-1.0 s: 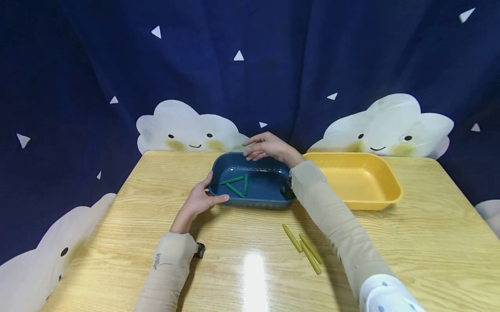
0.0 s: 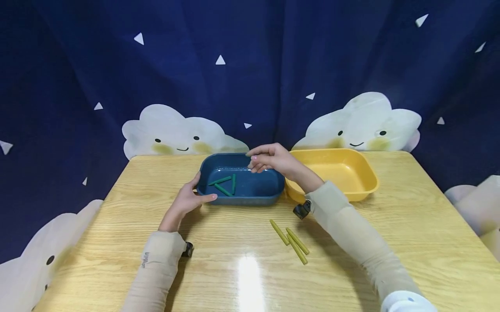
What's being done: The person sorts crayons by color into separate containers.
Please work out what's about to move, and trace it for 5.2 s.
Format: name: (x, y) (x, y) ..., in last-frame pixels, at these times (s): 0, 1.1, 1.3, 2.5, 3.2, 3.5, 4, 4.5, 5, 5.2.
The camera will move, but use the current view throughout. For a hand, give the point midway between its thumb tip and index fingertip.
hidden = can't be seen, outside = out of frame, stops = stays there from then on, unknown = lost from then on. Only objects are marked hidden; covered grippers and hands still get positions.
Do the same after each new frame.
yellow crayon: (279, 232) (279, 232) (279, 232) (279, 232) (279, 232) (279, 232) (277, 238) (279, 236) (292, 208) (299, 197)
left hand: (209, 183) (214, 182) (221, 185) (241, 198) (274, 216) (279, 224) (267, 232) (272, 231) (283, 207) (288, 198)
right hand: (252, 158) (325, 170) (336, 172) (367, 177) stops

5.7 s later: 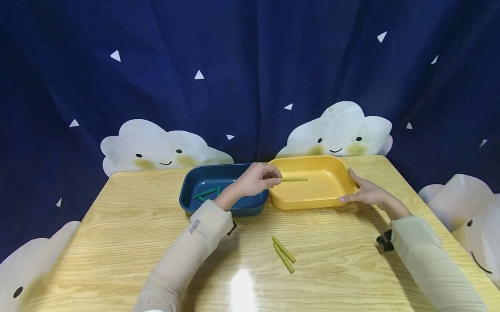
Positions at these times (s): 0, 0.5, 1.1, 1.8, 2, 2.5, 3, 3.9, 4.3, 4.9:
yellow crayon: (294, 179) (308, 165) (318, 153) (328, 155) (327, 154) (322, 169) (321, 183) stops
left hand: (283, 181) (298, 165) (309, 153) (320, 154) (319, 153) (316, 165) (314, 179) (329, 166) (329, 172) (318, 199)

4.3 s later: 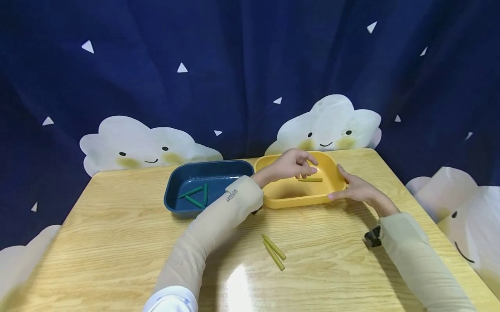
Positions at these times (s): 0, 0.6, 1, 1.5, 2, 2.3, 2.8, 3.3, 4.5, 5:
yellow crayon: (274, 247) (274, 247) (274, 247) (274, 247) (274, 247) (274, 245) (285, 231) (299, 202) (313, 174) (322, 164)
left hand: (318, 169) (308, 196) (294, 224) (280, 241) (268, 241) (268, 239) (278, 225) (288, 198) (304, 171) (312, 160)

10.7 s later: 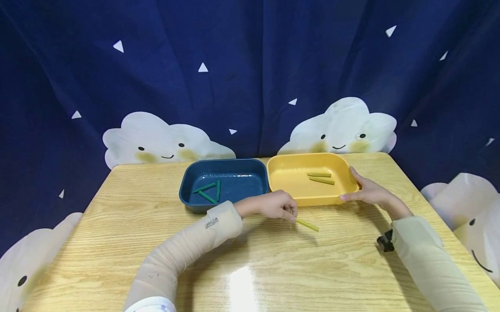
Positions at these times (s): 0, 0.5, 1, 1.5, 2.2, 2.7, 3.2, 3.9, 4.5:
yellow crayon: (305, 224) (317, 202) (321, 179) (334, 172) (334, 155) (330, 155) (317, 166) (314, 171) (313, 172)
left hand: (297, 220) (306, 200) (311, 181) (324, 171) (325, 156) (321, 156) (316, 166) (320, 163) unknown

